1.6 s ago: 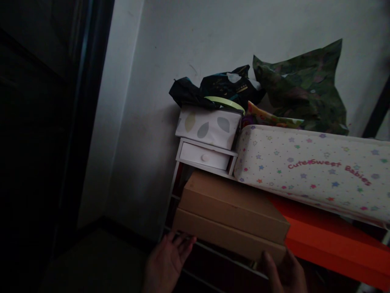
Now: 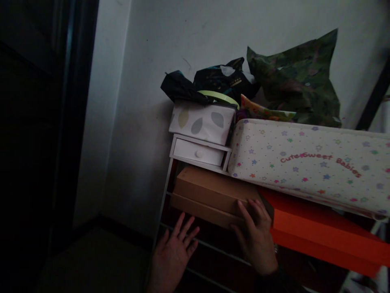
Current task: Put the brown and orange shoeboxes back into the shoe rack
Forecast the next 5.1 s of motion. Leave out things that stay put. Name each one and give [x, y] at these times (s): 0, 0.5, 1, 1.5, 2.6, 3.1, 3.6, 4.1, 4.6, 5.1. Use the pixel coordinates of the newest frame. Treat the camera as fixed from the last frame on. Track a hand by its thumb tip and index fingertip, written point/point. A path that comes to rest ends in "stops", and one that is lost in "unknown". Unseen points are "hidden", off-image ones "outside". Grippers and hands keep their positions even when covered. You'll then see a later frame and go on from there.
brown UGG shoebox: [218, 199] [211, 193] stops
orange shoebox: [326, 231] [326, 231] [326, 231] [319, 230] [313, 227] stops
red high-heeled shoe: hidden hidden hidden [225, 232] [222, 231] [212, 229] [202, 227] stops
glittery gold high-heeled shoe: hidden hidden hidden [271, 252] [281, 256] [299, 265] [302, 265] [306, 265] stops
glittery gold high-heeled shoe: hidden hidden [253, 243] [253, 243] [253, 243] [253, 243] [253, 243] [254, 240] [257, 242] [259, 253]
left hand: [175, 229]/[184, 214] [175, 228]/[185, 214] [171, 227]/[181, 213] [183, 231]/[192, 218] [224, 234]/[219, 219] unknown
right hand: [236, 222]/[239, 203] [231, 209]/[228, 191] [253, 238]/[264, 216] [286, 232]/[307, 217] [285, 250]/[286, 246] [321, 271]/[312, 267] unknown

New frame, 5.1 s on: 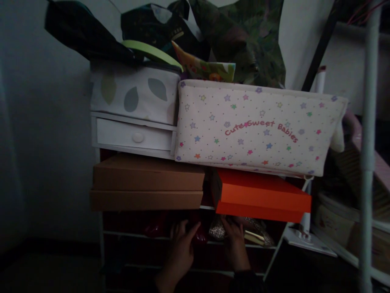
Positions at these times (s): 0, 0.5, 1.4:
left hand: [186, 242]/[199, 220] [189, 247]/[199, 222] [184, 232]/[188, 229]
right hand: [231, 241]/[222, 217] [230, 241]/[222, 222] [237, 238]/[233, 242]

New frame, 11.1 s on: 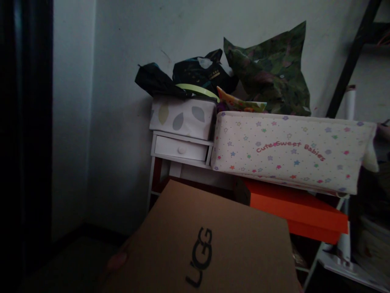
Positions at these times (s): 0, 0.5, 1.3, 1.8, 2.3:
brown UGG shoebox: hidden [189, 229] [204, 204] [197, 192] [199, 190]

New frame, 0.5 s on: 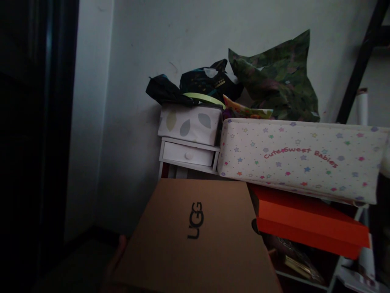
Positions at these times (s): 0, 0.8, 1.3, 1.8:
brown UGG shoebox: [196, 236] [212, 210] [204, 198] [206, 196]
left hand: [125, 236]/[146, 225] [173, 229]/[170, 228] [175, 224]/[172, 217] [175, 226]/[178, 221]

